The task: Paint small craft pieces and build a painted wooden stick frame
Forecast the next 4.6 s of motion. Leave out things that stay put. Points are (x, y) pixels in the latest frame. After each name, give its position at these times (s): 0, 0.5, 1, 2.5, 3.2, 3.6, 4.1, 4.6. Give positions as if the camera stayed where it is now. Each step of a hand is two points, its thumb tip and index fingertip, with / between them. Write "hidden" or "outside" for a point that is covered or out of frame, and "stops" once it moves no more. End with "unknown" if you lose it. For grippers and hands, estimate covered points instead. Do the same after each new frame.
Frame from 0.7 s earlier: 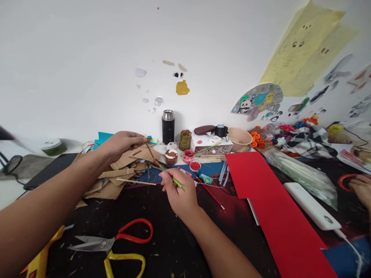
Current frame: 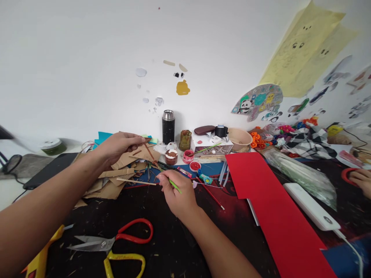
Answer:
thin brown painted stick: (150, 153) (150, 152) (149, 153) (150, 153) (149, 155) (149, 160) stops
left hand: (149, 140)/(143, 146) (150, 139)/(145, 145) (151, 140)/(145, 146) (151, 143)/(143, 148) (148, 144)/(141, 149) (150, 151)/(144, 154) stops

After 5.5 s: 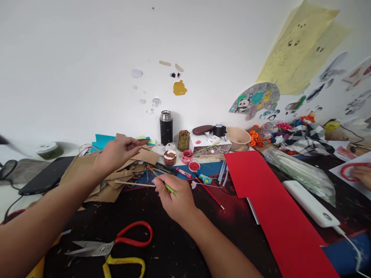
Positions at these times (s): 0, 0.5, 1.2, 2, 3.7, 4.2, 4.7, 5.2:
green paintbrush: (166, 185) (166, 186) (165, 187) (164, 187) (185, 143) (182, 146) hidden hidden
thin brown painted stick: (145, 146) (144, 152) stops
left hand: (142, 148)/(138, 148) (143, 157)/(142, 160) (138, 157)/(136, 160) (124, 153)/(124, 165) unknown
right hand: (156, 179)/(152, 186) (156, 180)/(151, 187) (155, 181)/(151, 189) (153, 182)/(150, 189) (174, 137)/(176, 148) (173, 139)/(174, 149) (179, 143)/(183, 152) (171, 166)/(172, 173)

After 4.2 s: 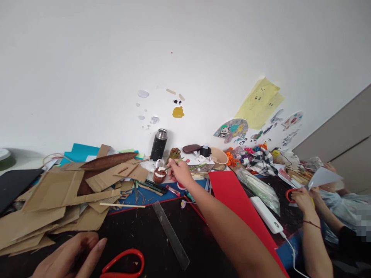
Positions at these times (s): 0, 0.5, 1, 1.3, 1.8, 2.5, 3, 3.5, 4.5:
clear plastic ruler: (171, 235) (171, 235) (171, 235) (171, 235) (170, 225) (176, 222) stops
scissors with red and yellow handles: (105, 273) (105, 273) (105, 273) (105, 273) (105, 273) outside outside outside (79, 276)
right hand: (167, 157)/(167, 167) (175, 163)/(176, 172) (170, 187)/(166, 193) (161, 211)/(164, 223) (167, 237)/(171, 227) (150, 255)/(154, 257) outside (147, 273)/(148, 268) (143, 199)/(149, 211)

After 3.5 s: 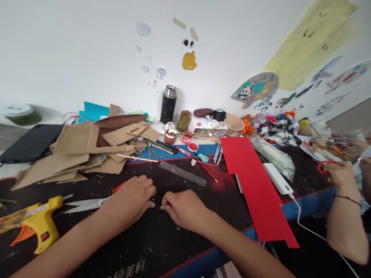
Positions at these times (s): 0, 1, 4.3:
right hand: (162, 207)/(163, 204) (155, 153)/(161, 164) (144, 169)/(148, 169)

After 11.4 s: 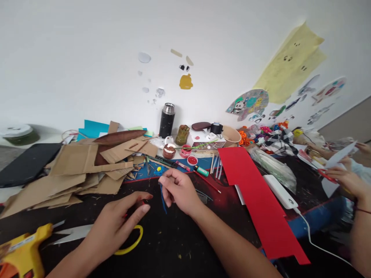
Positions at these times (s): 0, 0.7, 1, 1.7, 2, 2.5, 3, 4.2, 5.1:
blue craft flower with yellow center: (159, 170) (140, 170) (140, 170) (147, 173) (147, 173) (155, 168) (159, 166) (149, 172) (141, 185)
left hand: (149, 204)/(153, 199) (148, 193)/(144, 202) (146, 192)/(142, 200) (146, 191)/(141, 202) (145, 192)/(142, 203) (146, 194)/(144, 197) (147, 196)/(144, 199) (150, 196)/(145, 203) (149, 198)/(142, 200)
right hand: (159, 176)/(162, 182) (138, 178)/(143, 184) (137, 178)/(142, 182) (142, 180)/(148, 187) (143, 180)/(148, 186) (152, 173)/(154, 181) (156, 170)/(158, 179) (144, 180)/(150, 187) (141, 183)/(144, 187)

